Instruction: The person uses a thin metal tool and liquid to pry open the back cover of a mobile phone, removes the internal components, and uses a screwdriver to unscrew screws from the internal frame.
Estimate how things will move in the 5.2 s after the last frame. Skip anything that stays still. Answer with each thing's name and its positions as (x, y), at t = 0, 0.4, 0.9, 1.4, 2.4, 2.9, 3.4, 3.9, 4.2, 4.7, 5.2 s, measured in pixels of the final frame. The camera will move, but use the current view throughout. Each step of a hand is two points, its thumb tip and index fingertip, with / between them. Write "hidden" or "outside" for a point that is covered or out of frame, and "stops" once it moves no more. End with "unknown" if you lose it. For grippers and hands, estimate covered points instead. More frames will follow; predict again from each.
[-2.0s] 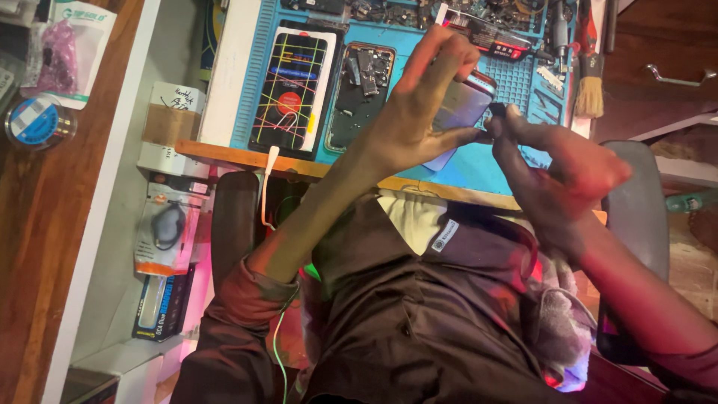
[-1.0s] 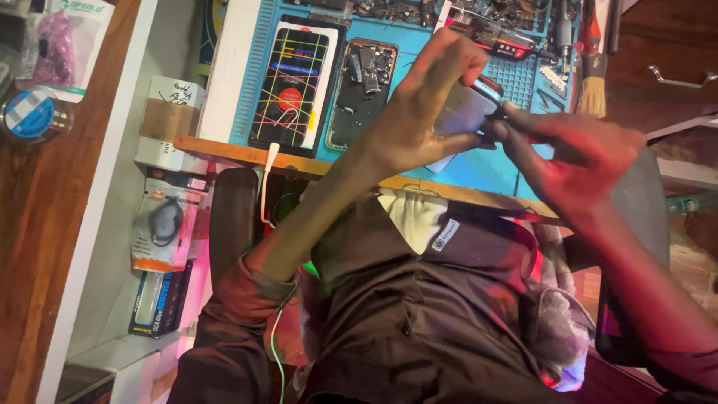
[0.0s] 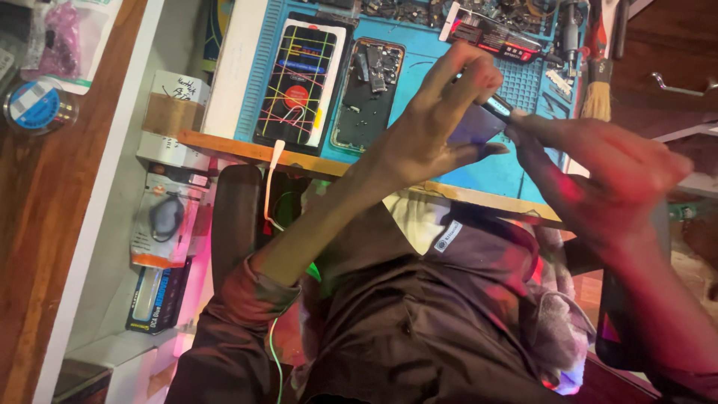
pale blue iridescent smartphone: (476, 123) (465, 126) (463, 137) (476, 125) (484, 132) (500, 136) (499, 138) (510, 139) (507, 139) (508, 153) (428, 97)
thin metal pry tool: (508, 119) (515, 120) (533, 112) (534, 118) (533, 129) (546, 96) (517, 114) (519, 111) (520, 115) (551, 129) (485, 156)
left hand: (505, 156)/(495, 61) (483, 145)/(491, 79) (457, 119)/(491, 101) (500, 154)/(508, 85) (498, 157)/(484, 87) (504, 160)/(497, 96) (510, 164)/(502, 102) (500, 163)/(538, 125) (509, 155)/(536, 135) (493, 174)/(492, 116) (436, 77)/(414, 44)
right hand: (526, 132)/(529, 119) (526, 129)/(529, 109) (543, 109)/(548, 104) (549, 114)/(549, 108) (563, 129)/(561, 119) (564, 84)/(561, 80) (529, 111)/(539, 87) (531, 118)/(535, 89) (535, 129)/(539, 98) (565, 134)/(562, 120) (496, 156)/(492, 137)

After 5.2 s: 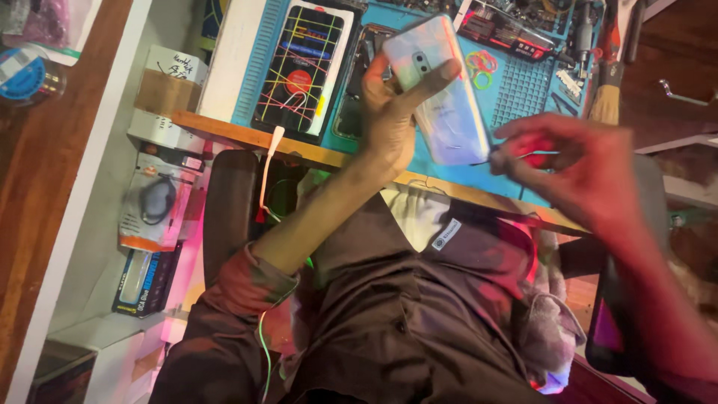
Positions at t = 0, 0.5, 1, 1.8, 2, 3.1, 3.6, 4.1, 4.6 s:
pale blue iridescent smartphone: (440, 92) (441, 104) (448, 108) (473, 120) (477, 124) (438, 122) (449, 79) (399, 89) (408, 101)
thin metal pry tool: (495, 156) (476, 150) (475, 145) (499, 139) (502, 139) (471, 126) hidden hidden hidden
clear plastic bottle of liquid: hidden hidden hidden hidden hidden hidden hidden outside (530, 45)
left hand: (450, 71)/(428, 34) (445, 65)/(436, 36) (467, 75)/(455, 47) (512, 106)/(494, 68) (505, 102)/(496, 72) (472, 80)/(457, 64) (402, 43)/(399, 14) (380, 36)/(411, 18) (404, 43)/(434, 20)
right hand: (506, 157)/(503, 137) (484, 148)/(485, 134) (484, 148)/(486, 134) (505, 136)/(509, 129) (507, 130)/(513, 124) (475, 121)/(477, 114) unknown

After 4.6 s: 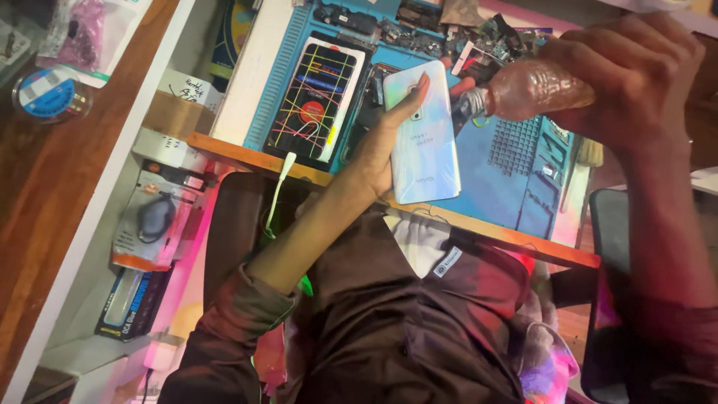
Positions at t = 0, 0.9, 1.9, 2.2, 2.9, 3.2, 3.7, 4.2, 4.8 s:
pale blue iridescent smartphone: (422, 132) (424, 134) (423, 135) (422, 136) (427, 139) (431, 142) (438, 147) stops
clear plastic bottle of liquid: (536, 90) (531, 93) (534, 93) (558, 48) hidden hidden hidden hidden hidden
left hand: (422, 81)/(449, 62) (430, 86)/(454, 64) (428, 87)/(455, 64) (427, 87)/(455, 69) (378, 69)/(449, 62) (392, 69)/(457, 68) (409, 64)/(474, 77) (410, 63)/(475, 73) (400, 65)/(468, 73)
right hand: (555, 82)/(565, 64) (564, 89)/(570, 70) (550, 87)/(561, 64) (572, 30)/outside outside (494, 135)/(481, 141) (486, 141)/(477, 138) (489, 134)/(483, 127) (484, 147)/(480, 144)

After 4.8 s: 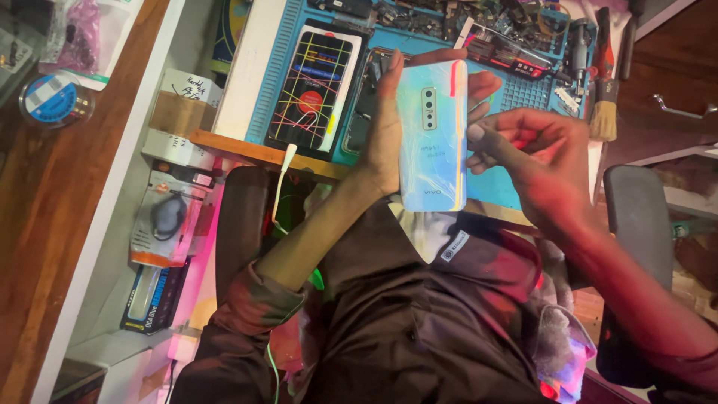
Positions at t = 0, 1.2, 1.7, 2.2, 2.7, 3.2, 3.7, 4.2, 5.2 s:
pale blue iridescent smartphone: (432, 137) (471, 98) (464, 99) (466, 101) (466, 102) (472, 110) (466, 113) (463, 118) (474, 117)
thin metal pry tool: (469, 134) (493, 113) (481, 114) (480, 126) (479, 121) (485, 114) (482, 117) (486, 128) (490, 144)
left hand: (387, 59)/(457, 62) (505, 145)/(464, 26) (485, 133)/(453, 29) (482, 125)/(444, 28) (486, 122)/(444, 35) (494, 135)/(453, 46) (489, 152)/(441, 39) (490, 137)/(431, 56) (484, 149)/(476, 71)
right hand: (477, 136)/(474, 133) (498, 109)/(494, 95) (492, 113)/(494, 104) (488, 125)/(487, 120) (484, 118)/(485, 118) (495, 111)/(495, 113) (495, 119)/(501, 112) (499, 126)/(502, 121) (499, 147)/(503, 141)

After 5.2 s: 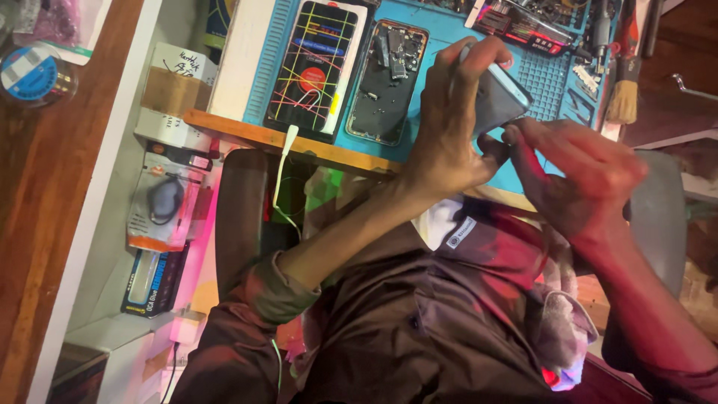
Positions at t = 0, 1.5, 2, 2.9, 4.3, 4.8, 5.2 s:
pale blue iridescent smartphone: (494, 99) (487, 87) (485, 90) (486, 90) (491, 83) stops
left hand: (502, 135)/(501, 46) (486, 129)/(494, 29) (482, 132)/(500, 31) (492, 131)/(494, 29) (477, 132)/(486, 35) (466, 130)/(495, 25) (460, 132)/(494, 31)
right hand: (519, 134)/(524, 128) (518, 122)/(531, 106) (514, 118)/(526, 110) (498, 119)/(512, 117) (522, 110)/(527, 104) (514, 114)/(521, 115) (516, 115)/(521, 118)

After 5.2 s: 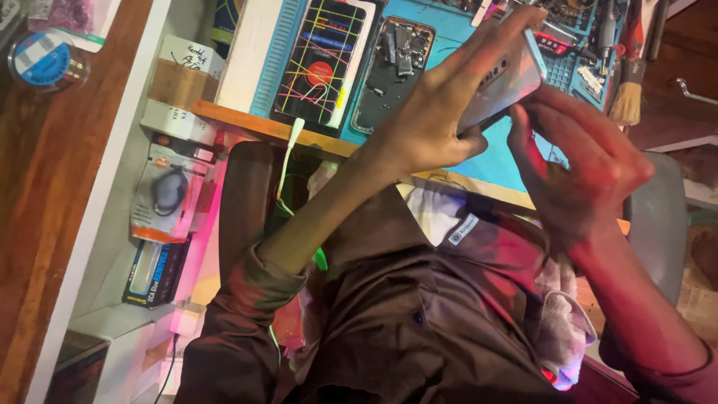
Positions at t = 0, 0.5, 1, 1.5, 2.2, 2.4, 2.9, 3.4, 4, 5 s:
pale blue iridescent smartphone: (503, 82) (504, 80) (508, 77) (508, 77) (486, 87) (495, 101) (493, 109) (494, 122) (497, 121) (485, 115)
left hand: (468, 130)/(507, 29) (464, 124)/(510, 25) (477, 114)/(508, 24) (478, 105)/(510, 23) (480, 107)/outside (499, 111)/(489, 9) (498, 112)/(488, 20) (492, 100)/(491, 33) (488, 98)/(499, 15) (492, 103)/outside
right hand: (525, 113)/(530, 116) (529, 112)/(532, 116) (528, 110)/(531, 112) (525, 111)/(529, 112) (530, 133)/(557, 127) (530, 147)/(540, 68) (488, 145)/(501, 85) (491, 165)/(512, 90) (495, 164)/(513, 90) (502, 164)/(518, 95)

